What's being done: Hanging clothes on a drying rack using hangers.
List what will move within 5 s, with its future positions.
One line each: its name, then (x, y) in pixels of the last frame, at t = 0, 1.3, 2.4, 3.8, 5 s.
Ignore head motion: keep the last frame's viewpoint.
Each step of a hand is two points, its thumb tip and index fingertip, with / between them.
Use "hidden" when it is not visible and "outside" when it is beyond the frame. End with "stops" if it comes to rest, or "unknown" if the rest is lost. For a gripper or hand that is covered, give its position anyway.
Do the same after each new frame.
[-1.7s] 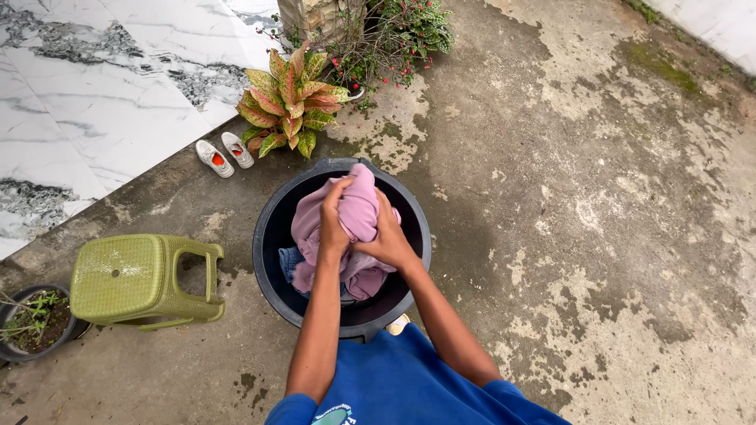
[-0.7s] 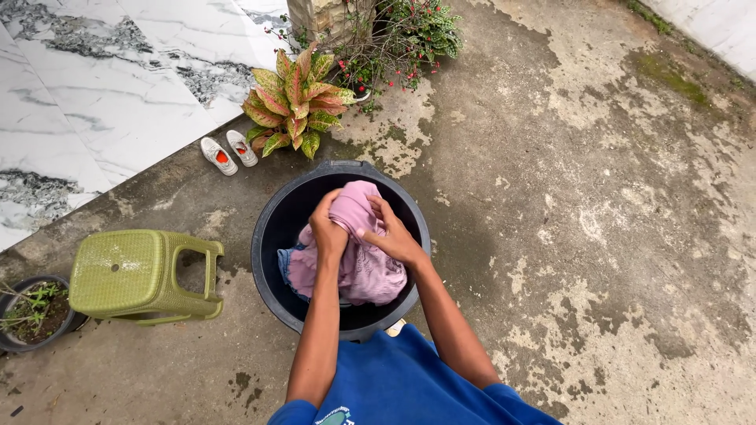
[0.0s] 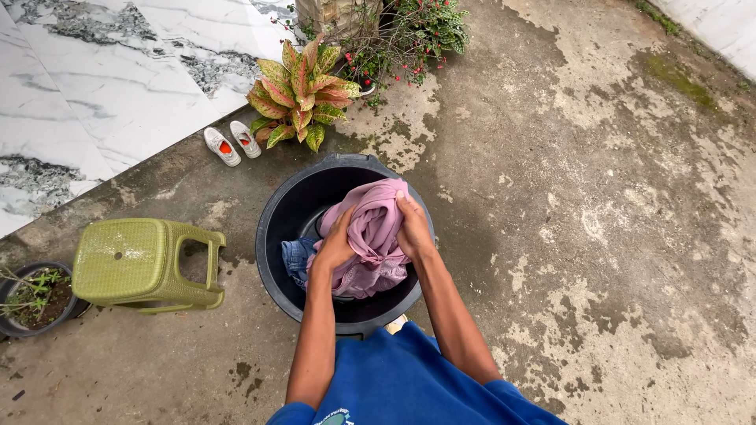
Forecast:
pink lace-trimmed garment: (371, 236) (369, 251) (330, 226) (367, 270) (363, 249)
left hand: (368, 245)/(354, 203) (376, 202)/(386, 192) (385, 216)/(387, 198) (378, 238)/(378, 224) (358, 193)/(361, 183)
right hand: (400, 194)/(387, 190) (398, 219)/(390, 209) (383, 223)/(389, 193) (367, 249)/(365, 223) (371, 248)/(383, 205)

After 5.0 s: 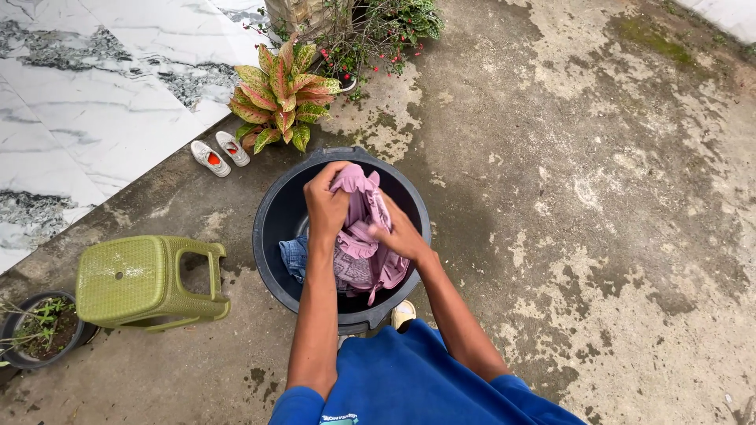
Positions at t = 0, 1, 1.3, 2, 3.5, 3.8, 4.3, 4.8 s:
pink lace-trimmed garment: (361, 230) (376, 209) (370, 198) (433, 179) (527, 204) (564, 213) (576, 244) (649, 394)
left hand: (349, 175)/(351, 164) (359, 204)/(358, 186) (361, 188)/(359, 171) (403, 265)/(394, 212) (487, 166)/(485, 152) (538, 167)/(538, 153) (574, 183)/(580, 173) (666, 329)/(675, 315)
right hand: (369, 229)/(376, 187) (388, 218)/(391, 188) (368, 230)/(378, 191) (431, 195)/(439, 176) (547, 223)/(556, 196) (595, 228)/(607, 206) (600, 264)/(635, 255) outside

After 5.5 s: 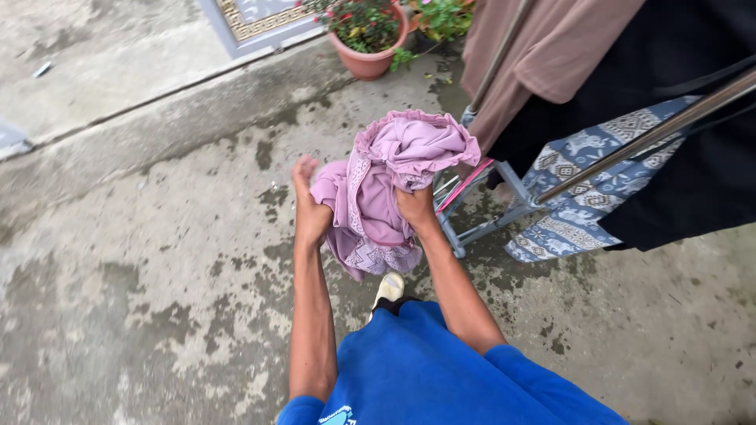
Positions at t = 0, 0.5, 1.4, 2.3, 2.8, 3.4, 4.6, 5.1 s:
pink lace-trimmed garment: (384, 191) (422, 167) (400, 167) (384, 222) (374, 193) (386, 209) (392, 216) (394, 213)
left hand: (328, 198)/(294, 157) (386, 190)/(396, 133) (376, 134)/(389, 107) (381, 213)/(397, 197) (375, 184)/(387, 180) (386, 191)/(396, 189) (388, 196)/(397, 199) (393, 197)/(396, 200)
right hand: (397, 175)/(397, 155) (425, 155)/(429, 143) (424, 191)/(450, 186) (399, 220)/(419, 214) (404, 210)/(410, 208) (423, 225)/(425, 222) (419, 215)/(435, 216) (422, 215)/(439, 217)

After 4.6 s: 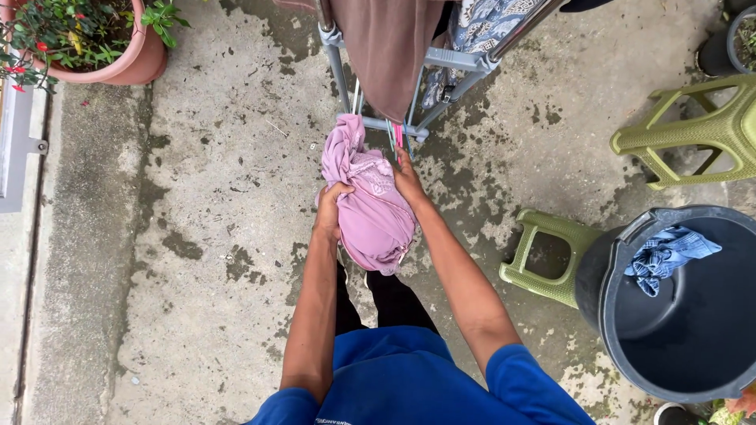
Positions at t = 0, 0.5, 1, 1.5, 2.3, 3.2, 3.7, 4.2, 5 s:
pink lace-trimmed garment: (369, 198) (368, 193) (370, 194) (374, 200) (391, 231) (415, 306) (463, 369) (503, 394) (520, 377)
mint green plastic hanger: hidden hidden (381, 136) (387, 145) hidden (470, 211) (507, 268) (611, 317) (670, 344)
left hand: (347, 188)/(355, 177) (352, 184)/(354, 177) (352, 185)/(353, 176) (355, 192)/(361, 180) (378, 213)/(383, 202) (418, 301)/(440, 250) (481, 365)/(521, 332) (518, 409)/(562, 373) (547, 385)/(571, 333)
right hand: (383, 160)/(394, 143) (382, 155)/(396, 137) (384, 156)/(388, 141) (386, 164)/(381, 154) (436, 210)/(435, 201) (454, 315)/(464, 295) (489, 376)/(524, 358) (552, 397)/(567, 387) (568, 399)/(603, 378)

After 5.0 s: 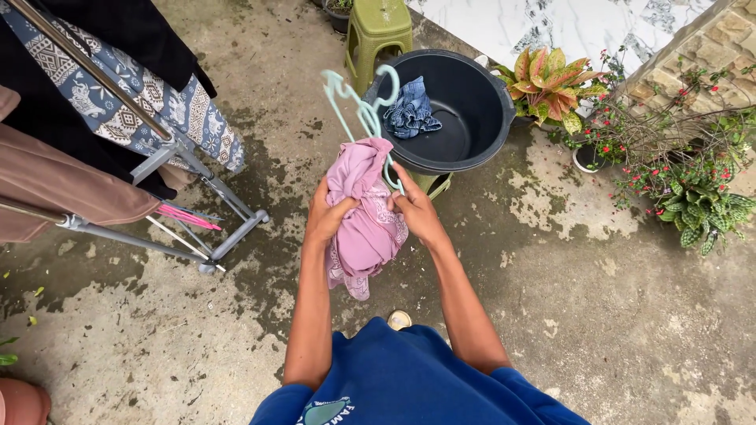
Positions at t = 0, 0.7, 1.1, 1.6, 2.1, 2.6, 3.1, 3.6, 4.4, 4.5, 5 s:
pink lace-trimmed garment: (364, 218) (374, 219) (383, 211) (381, 216) (362, 218) (352, 220) (353, 227) (348, 223) (344, 230) (343, 230) (351, 228)
mint green plastic hanger: (366, 122) (407, 103) (451, 105) (426, 86) (451, 104) (464, 95) (453, 112) (488, 121) (350, 161) (351, 164) (359, 170)
left hand: (357, 201)/(343, 172) (364, 189)/(356, 193) (352, 195)/(349, 185) (366, 203)/(370, 200) (316, 177)/(327, 169) (313, 177)/(322, 187) (313, 178)/(323, 186) (323, 176)/(326, 171) (322, 183)/(334, 191) (321, 185)/(335, 190) (333, 181)/(341, 198)
right hand: (395, 196)/(389, 169) (404, 184)/(403, 162) (429, 180)/(426, 162) (414, 182)/(410, 162) (408, 186)/(408, 172) (405, 182)/(419, 198) (416, 181)/(410, 175) (430, 188)/(416, 178) (379, 236)/(374, 242) (382, 238)/(375, 244) (390, 236)/(392, 243)

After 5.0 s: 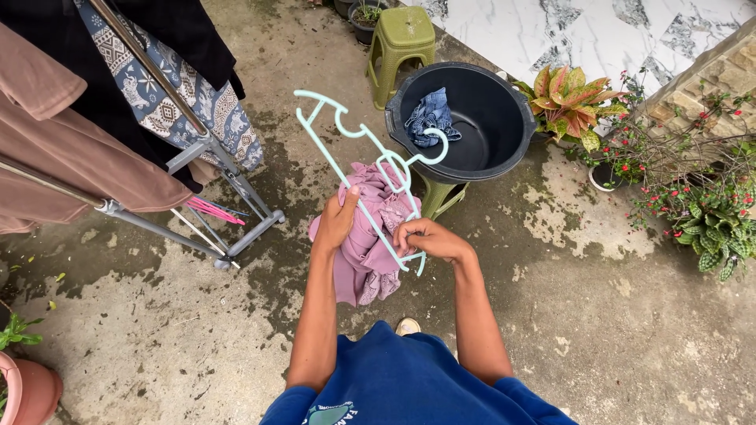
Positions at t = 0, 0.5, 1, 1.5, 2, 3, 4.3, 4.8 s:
pink lace-trimmed garment: (366, 234) (368, 241) (378, 240) (383, 236) (375, 245) (369, 239) (380, 238) (382, 243)
mint green plastic hanger: (378, 177) (403, 191) (513, 180) (508, 164) (449, 166) (410, 186) (404, 182) (402, 202)
left hand: (352, 186)/(358, 204) (378, 195)/(366, 212) (385, 202)/(387, 194) (382, 196)/(393, 184) (380, 196)/(381, 190) (355, 186)/(358, 177) (355, 180)/(357, 180) (351, 192)/(356, 191)
right hand: (405, 244)/(406, 251) (441, 188)/(436, 188) (545, 182)/(518, 192) (544, 162)/(513, 174) (463, 159)/(445, 169) (436, 181)/(430, 201) (428, 184)/(424, 192) (421, 203)/(420, 209)

